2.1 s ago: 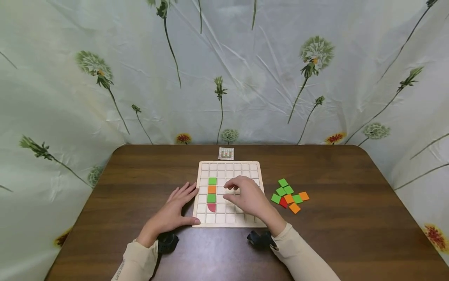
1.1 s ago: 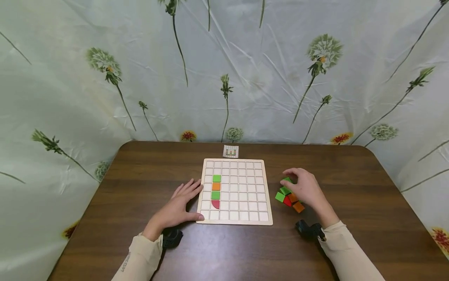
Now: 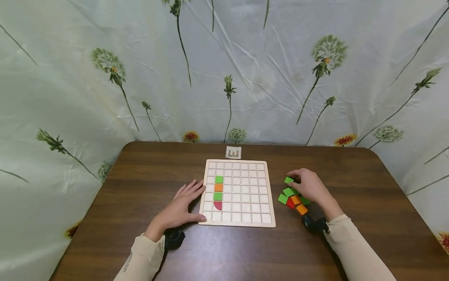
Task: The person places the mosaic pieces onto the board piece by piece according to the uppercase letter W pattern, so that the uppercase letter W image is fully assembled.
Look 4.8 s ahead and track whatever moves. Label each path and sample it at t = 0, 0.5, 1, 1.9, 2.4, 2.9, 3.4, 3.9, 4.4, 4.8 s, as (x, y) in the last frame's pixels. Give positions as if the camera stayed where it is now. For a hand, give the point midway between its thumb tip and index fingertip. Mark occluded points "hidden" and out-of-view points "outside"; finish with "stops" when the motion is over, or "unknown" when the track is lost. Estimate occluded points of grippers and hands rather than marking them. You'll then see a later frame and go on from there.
green square tile: (289, 180) (289, 180) (283, 178) (252, 193) (236, 202) (230, 206) stops
right hand: (286, 182) (287, 182) (282, 180) (250, 195) (235, 203) (228, 208) (226, 208) (225, 208) (235, 204) (254, 199)

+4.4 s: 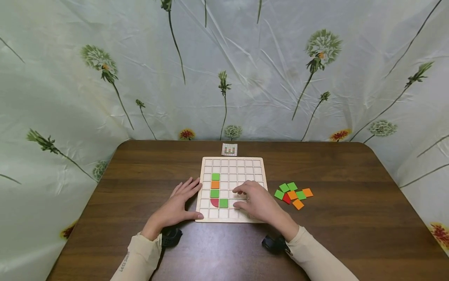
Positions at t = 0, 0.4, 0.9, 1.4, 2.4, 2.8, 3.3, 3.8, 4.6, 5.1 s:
orange square tile: (307, 193) (307, 193) (307, 193) (307, 193) (307, 193) (308, 193) (306, 188) (287, 190) (259, 196) (245, 200)
right hand: (232, 201) (251, 196) (280, 193) (302, 191) (308, 195) (307, 195) (307, 192) (287, 193) (258, 199) (243, 204)

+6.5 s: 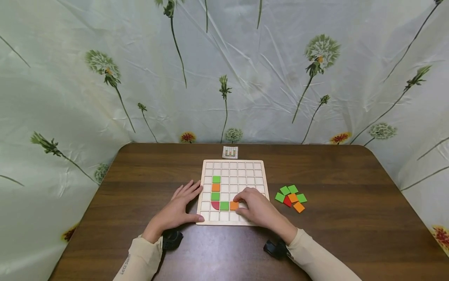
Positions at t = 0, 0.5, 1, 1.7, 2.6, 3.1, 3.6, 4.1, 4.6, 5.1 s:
green square tile: (301, 198) (301, 198) (301, 198) (301, 198) (301, 198) (302, 198) (302, 198) (304, 192) (290, 189) (273, 190)
right hand: (234, 208) (233, 208) (246, 201) (279, 195) (302, 196) (301, 199) (301, 201) (303, 196) (290, 192) (273, 192)

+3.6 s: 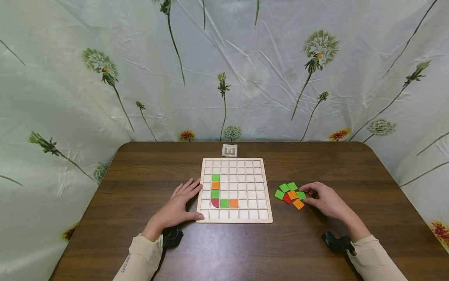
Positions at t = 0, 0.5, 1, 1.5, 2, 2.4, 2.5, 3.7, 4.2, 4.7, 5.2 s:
green square tile: (301, 195) (303, 190) (289, 187) (272, 188) (257, 190) (245, 192) (243, 193) (233, 194) stops
right hand: (300, 198) (303, 193) (289, 189) (272, 190) (255, 193) (243, 195) (241, 195) (232, 196) (232, 196) (233, 195) (256, 193)

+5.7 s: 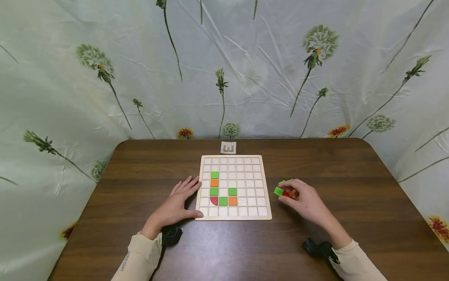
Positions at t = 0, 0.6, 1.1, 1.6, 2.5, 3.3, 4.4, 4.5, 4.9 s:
orange square tile: (297, 201) (297, 201) (297, 201) (297, 201) (294, 199) (275, 191) (247, 184) (246, 184) (240, 183)
right hand: (278, 194) (293, 198) (295, 201) (296, 204) (294, 202) (274, 194) (246, 187) (245, 186) (239, 185)

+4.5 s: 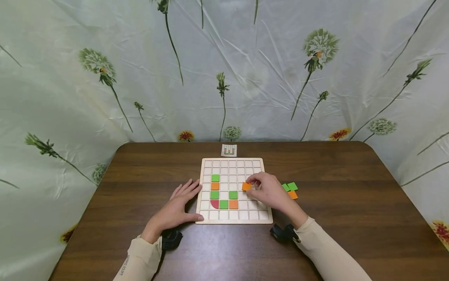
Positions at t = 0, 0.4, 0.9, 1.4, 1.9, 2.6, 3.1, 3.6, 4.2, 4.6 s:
orange square tile: (247, 187) (241, 186) (235, 185) stops
right hand: (245, 189) (240, 188) (234, 187) (232, 187) (232, 187) (238, 185) (263, 182) (285, 184) (293, 185) (293, 187)

